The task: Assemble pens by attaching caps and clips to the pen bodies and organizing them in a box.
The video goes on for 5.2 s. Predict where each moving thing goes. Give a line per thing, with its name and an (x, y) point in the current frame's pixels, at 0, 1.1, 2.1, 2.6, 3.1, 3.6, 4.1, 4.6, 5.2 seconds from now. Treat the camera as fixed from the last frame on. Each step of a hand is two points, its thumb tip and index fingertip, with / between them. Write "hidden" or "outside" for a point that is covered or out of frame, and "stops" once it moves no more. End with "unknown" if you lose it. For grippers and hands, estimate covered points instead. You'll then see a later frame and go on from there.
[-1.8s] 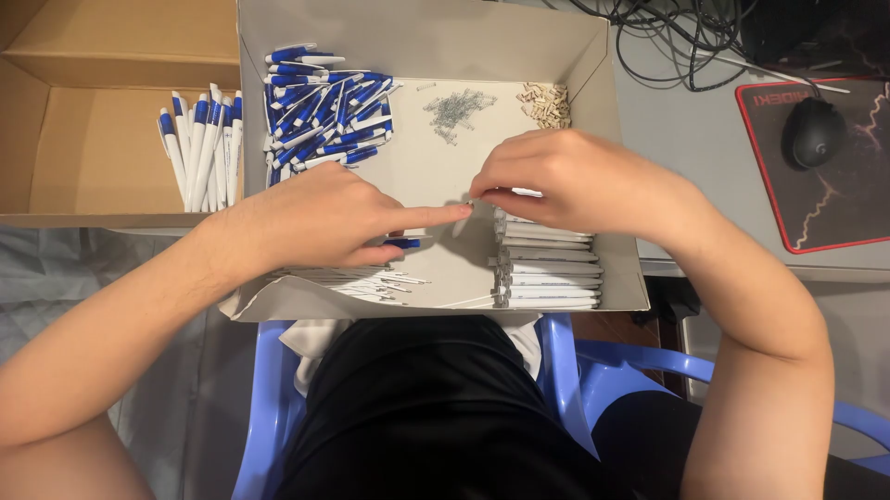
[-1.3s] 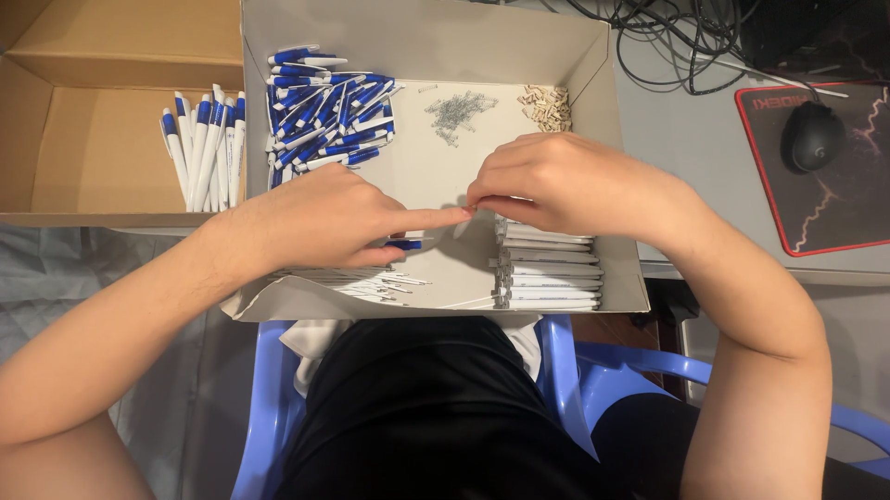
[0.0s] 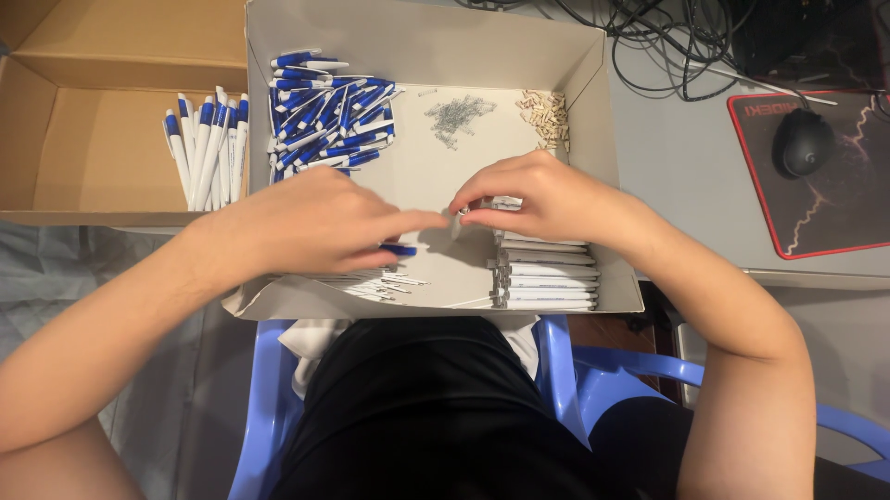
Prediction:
blue and white pen cap with clip: (396, 250) (449, 195) (416, 189) (428, 198) (431, 198) (419, 176) (413, 172) (413, 174) (410, 182)
white pen barrel: (458, 224) (456, 222) (479, 192) (491, 196) (493, 196) (475, 181) stops
left hand: (390, 259)/(435, 221) (411, 189)/(457, 193) (415, 202)/(415, 183) (431, 212)/(437, 191) (435, 211)/(445, 191) (435, 185)/(446, 179) (419, 179)/(431, 181) (420, 176)/(430, 185) (434, 198)/(440, 179)
right hand: (466, 223)/(453, 214) (460, 227)/(453, 218) (466, 197)/(469, 202) (475, 197)/(475, 207) (476, 196)/(471, 201) (486, 182)/(473, 169) (530, 189)/(519, 176) (524, 191)/(514, 180) (528, 184)/(515, 186)

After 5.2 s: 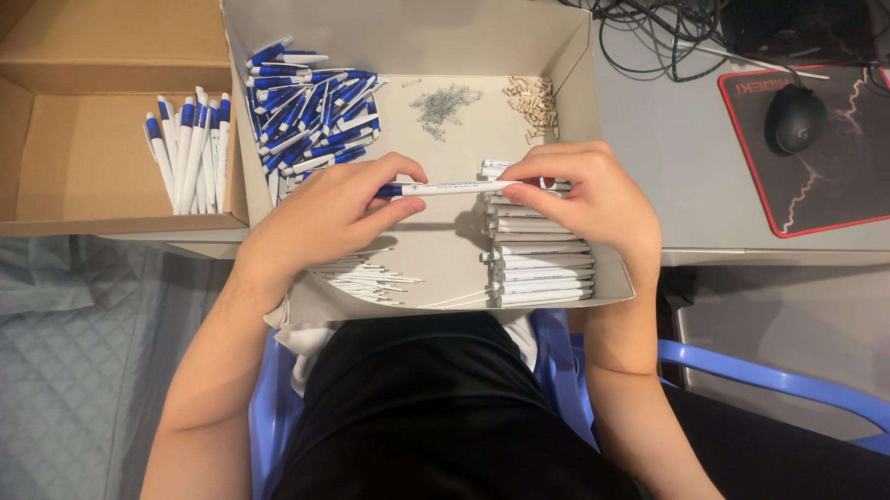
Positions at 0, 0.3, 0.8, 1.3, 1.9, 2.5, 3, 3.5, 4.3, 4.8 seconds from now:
left hand: (416, 205)/(421, 186) (415, 191)/(424, 196) (407, 175)/(410, 198) (414, 191)/(418, 197) (415, 200)/(421, 193) (409, 175)/(411, 198) (415, 199)/(421, 194) (415, 196)/(422, 195) (417, 196)/(419, 198) (418, 205)/(421, 202)
right hand: (509, 186)/(496, 189) (512, 181)/(503, 200) (513, 190)/(505, 179) (515, 187)/(506, 184) (515, 179)/(504, 193) (512, 196)/(502, 187) (511, 191)/(499, 199) (514, 183)/(504, 207) (512, 194)/(502, 198) (511, 187)/(505, 208)

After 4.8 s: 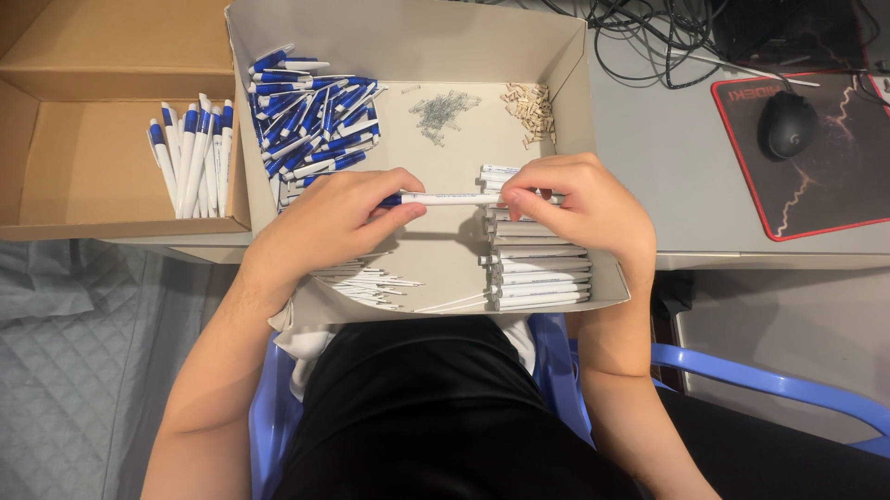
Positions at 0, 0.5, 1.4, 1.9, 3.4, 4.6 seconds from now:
left hand: (418, 209)/(420, 206) (417, 197)/(420, 207) (420, 211)/(425, 205) (417, 196)/(422, 210) (419, 212)/(423, 214) (422, 212)/(418, 226)

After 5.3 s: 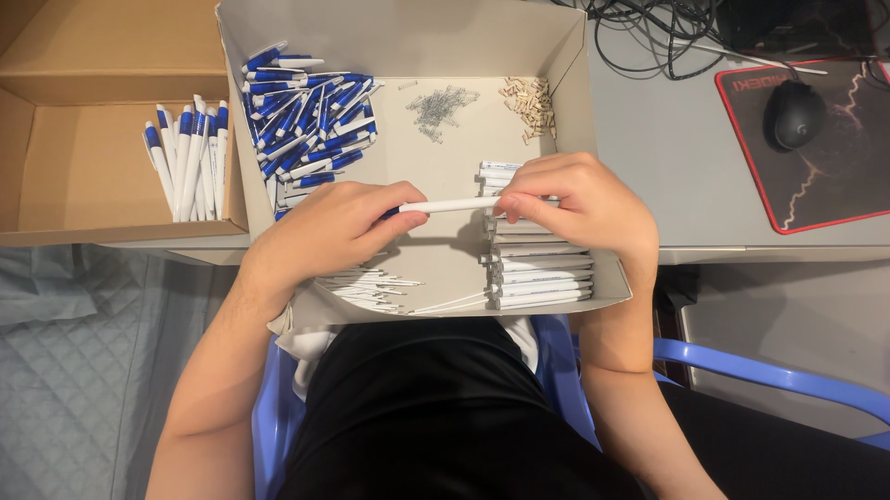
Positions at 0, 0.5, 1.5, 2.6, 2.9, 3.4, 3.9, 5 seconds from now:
blue and white pen cap with clip: (391, 212) (392, 213) (393, 213) (69, 50) (63, 12) (199, 124) (198, 117) hidden
white pen barrel: (459, 204) (464, 202) (460, 202) (209, 109) (81, 139) (207, 193) (212, 191) hidden
thin white ink refill: hidden hidden hidden (345, 260) (345, 260) (345, 260) (345, 260) (378, 256)
left hand: (418, 217)/(418, 221) (418, 209)/(414, 230) (412, 222)/(424, 213) (136, 63)/(126, 60) (71, 27)/(65, 38) (209, 127)/(194, 116) (211, 115)/(203, 108) unknown
right hand: (502, 193)/(504, 224) (500, 201)/(491, 205) (508, 186)/(523, 220) (515, 191)/(529, 222) (512, 191)/(530, 222) (513, 191)/(524, 219) (511, 197)/(529, 218) (422, 244)/(409, 232)

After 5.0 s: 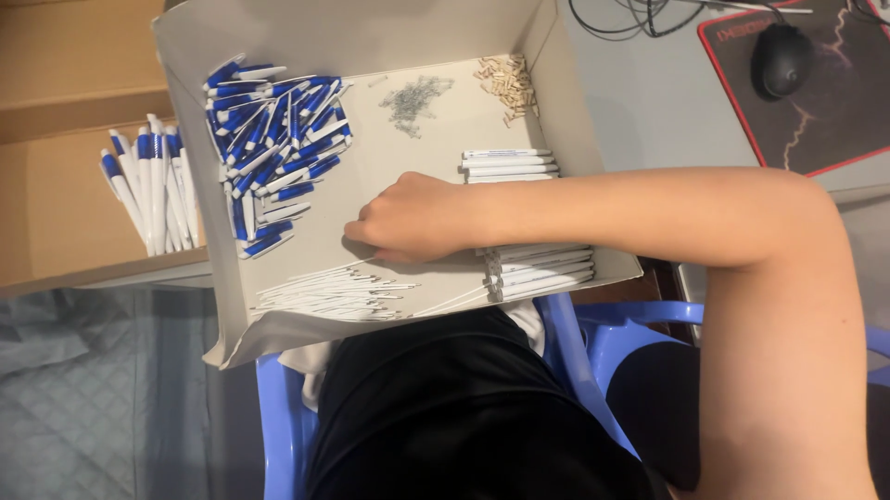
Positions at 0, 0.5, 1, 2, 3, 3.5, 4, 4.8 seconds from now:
thin white ink refill: (334, 269) (324, 273) (346, 208) (348, 184) (348, 199) (358, 176) (380, 186) (377, 189)
small metal spring: (377, 81) (377, 81) (377, 81) hidden hidden (388, 126) (389, 161) (387, 173)
right hand: (385, 248)/(370, 236) (389, 245)/(381, 238) (410, 192)/(411, 182) (374, 138)/(377, 118) (385, 68)/(387, 61) (410, 136)/(416, 127) (402, 158)/(398, 162) (392, 175)/(396, 181)

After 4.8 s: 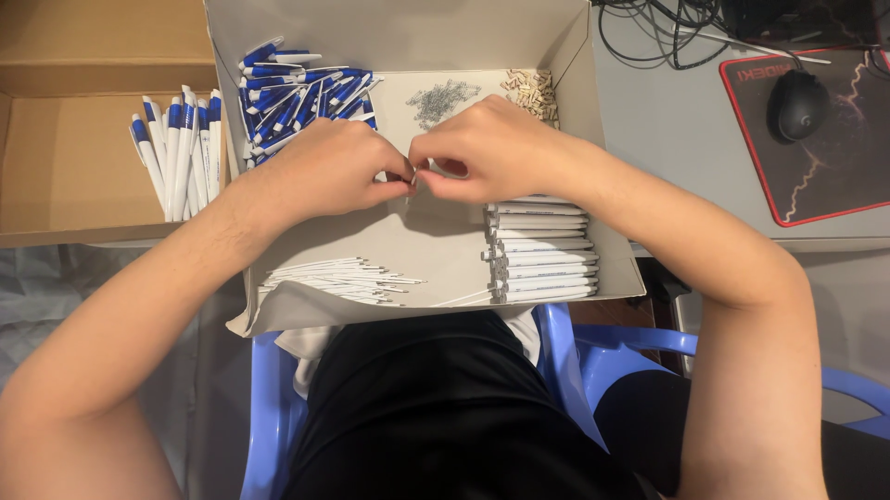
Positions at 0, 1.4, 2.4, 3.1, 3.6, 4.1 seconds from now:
thin white ink refill: (412, 183) (393, 120) (402, 130) (406, 134) (415, 146) (423, 127)
small metal spring: (416, 171) (420, 117) (432, 131) (430, 134) hidden hidden
left hand: (405, 187)/(405, 191) (404, 125)/(421, 115) (403, 134)/(413, 131) (399, 135)/(409, 139) (408, 147)/(420, 143) (401, 123)/(417, 59)
right hand: (427, 171)/(430, 178) (425, 110)/(481, 136) (502, 149)/(492, 161) (463, 136)/(452, 126) (448, 151)/(436, 137) (437, 144)/(432, 132)

